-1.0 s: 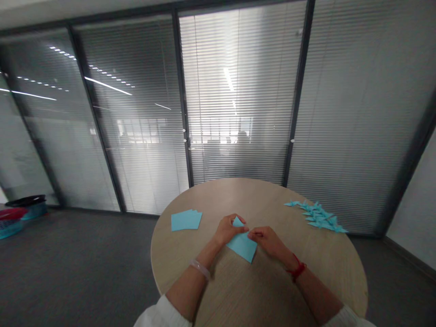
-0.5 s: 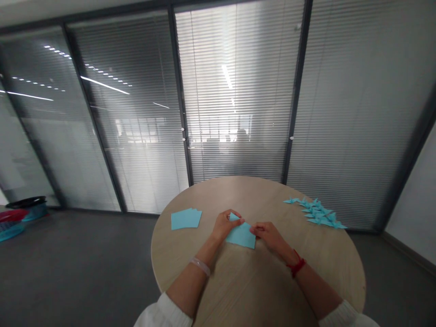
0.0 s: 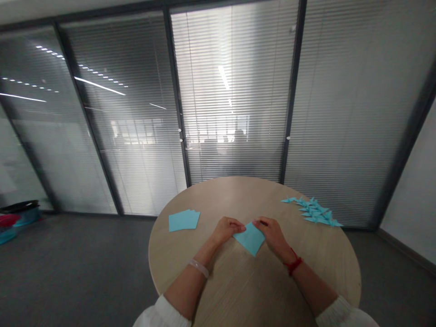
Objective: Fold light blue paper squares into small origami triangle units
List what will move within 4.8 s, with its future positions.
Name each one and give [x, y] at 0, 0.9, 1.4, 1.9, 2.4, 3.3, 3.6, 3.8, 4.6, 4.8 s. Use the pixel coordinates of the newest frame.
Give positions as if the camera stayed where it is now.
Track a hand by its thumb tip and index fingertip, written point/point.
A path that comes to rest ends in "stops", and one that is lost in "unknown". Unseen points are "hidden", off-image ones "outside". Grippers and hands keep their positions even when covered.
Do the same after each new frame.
partly folded light blue paper: [250, 238] [239, 220] [240, 221] [244, 221] [245, 222] [249, 220] [248, 222] stops
left hand: [247, 229]/[245, 232] [238, 216]/[238, 220] [241, 220]/[239, 222] [245, 223]/[242, 224] [247, 227]/[245, 226] [245, 230]/[245, 231] [249, 230]/[250, 230] [250, 232]/[250, 232] stops
right hand: [253, 221]/[253, 228] [250, 231]/[243, 225] [246, 234]/[244, 231] [247, 230]/[247, 232] [248, 228]/[250, 229] [251, 224]/[254, 225] [249, 227]/[253, 218] [249, 227]/[254, 214] [248, 229]/[251, 217] [248, 230]/[251, 218]

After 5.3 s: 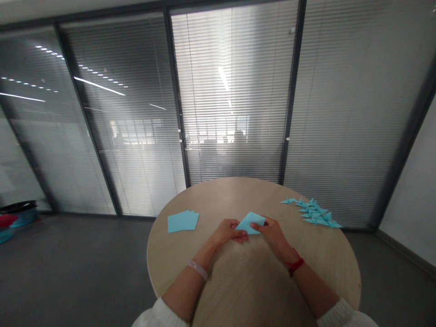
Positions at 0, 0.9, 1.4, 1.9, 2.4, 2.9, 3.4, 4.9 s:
partly folded light blue paper: [250, 223] [249, 235] [248, 236] [247, 237] [246, 239] [247, 238] [247, 237] [248, 233]
left hand: [249, 234]/[246, 231] [243, 219]/[241, 219] [242, 217]/[241, 219] [239, 214]/[239, 221] [240, 215]/[239, 222] [244, 219]/[242, 226] [244, 219]/[242, 227] [247, 222]/[243, 230]
right hand: [251, 224]/[253, 225] [244, 235]/[248, 241] [244, 237]/[249, 243] [244, 241]/[248, 245] [243, 242]/[250, 246] [243, 239]/[247, 244] [243, 238]/[245, 242] [244, 235]/[246, 238]

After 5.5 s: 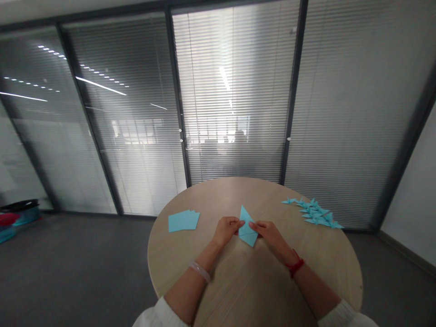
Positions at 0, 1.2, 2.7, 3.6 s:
partly folded light blue paper: [247, 228] [254, 235] [251, 239] [252, 240]
left hand: [246, 222]/[243, 229] [252, 230]/[250, 237] [251, 231]/[247, 238] [254, 233]/[243, 242]
right hand: [249, 224]/[250, 234] [251, 225]/[252, 229] [252, 221]/[254, 229] [255, 219]/[252, 222]

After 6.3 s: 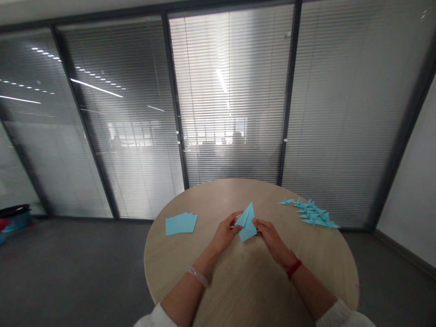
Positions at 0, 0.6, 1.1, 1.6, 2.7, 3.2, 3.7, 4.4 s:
partly folded light blue paper: [247, 223] [249, 236] [246, 231] [241, 228] [236, 232] [235, 234] stops
left hand: [243, 227]/[243, 213] [246, 229]/[245, 231] [244, 224]/[241, 233] [236, 215]/[235, 225] [233, 214]/[238, 219] [233, 215]/[237, 219] [232, 212]/[239, 220] [236, 217]/[237, 220]
right hand: [253, 219]/[247, 228] [248, 225]/[250, 225] [251, 230]/[249, 222] [249, 226]/[245, 224] [249, 228]/[240, 224] [247, 232]/[237, 229] [247, 233]/[237, 231] [246, 231]/[240, 222]

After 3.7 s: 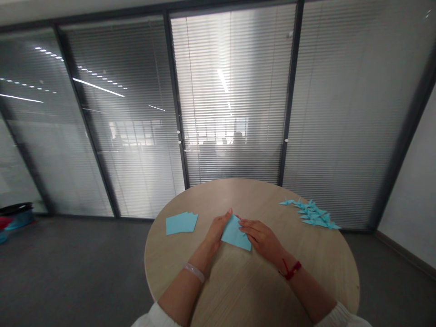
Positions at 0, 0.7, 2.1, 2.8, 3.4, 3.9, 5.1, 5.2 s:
partly folded light blue paper: [236, 234] [235, 234] [242, 240] [242, 240] [241, 240] [241, 245] stops
left hand: [233, 211]/[240, 220] [237, 216]/[238, 220] [243, 220]/[245, 226] [240, 217]/[242, 223] [234, 211]/[242, 223] [242, 220]/[239, 226] [246, 226]/[235, 230] [246, 226]/[235, 230]
right hand: [248, 233]/[238, 230] [247, 231]/[241, 222] [244, 231]/[245, 238] [243, 231]/[244, 238] [243, 232]/[245, 239] [242, 235]/[245, 243] [243, 234]/[252, 243] [243, 234]/[251, 242]

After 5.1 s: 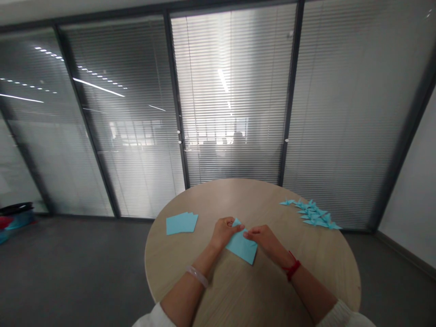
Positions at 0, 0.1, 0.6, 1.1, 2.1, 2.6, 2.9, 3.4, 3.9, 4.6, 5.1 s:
partly folded light blue paper: [242, 244] [242, 244] [239, 240] [239, 238] [240, 240] [240, 241] [245, 237] [247, 237] [251, 230] [248, 239] [238, 222]
left hand: [247, 227]/[236, 231] [247, 227]/[236, 231] [244, 224]/[234, 227] [243, 222]/[234, 226] [241, 225]/[241, 221] [243, 227]/[244, 228] [243, 224]/[243, 225] [243, 225]/[242, 228] [239, 222]/[239, 226] [248, 231]/[245, 238] [237, 218]/[239, 224]
right hand: [244, 234]/[252, 244] [244, 234]/[251, 243] [246, 231]/[250, 243] [246, 231]/[251, 242] [251, 230]/[250, 240] [247, 230]/[244, 234] [251, 224]/[249, 228] [253, 221]/[249, 224] [258, 217]/[254, 220] [251, 222]/[248, 225] [253, 227]/[244, 221]

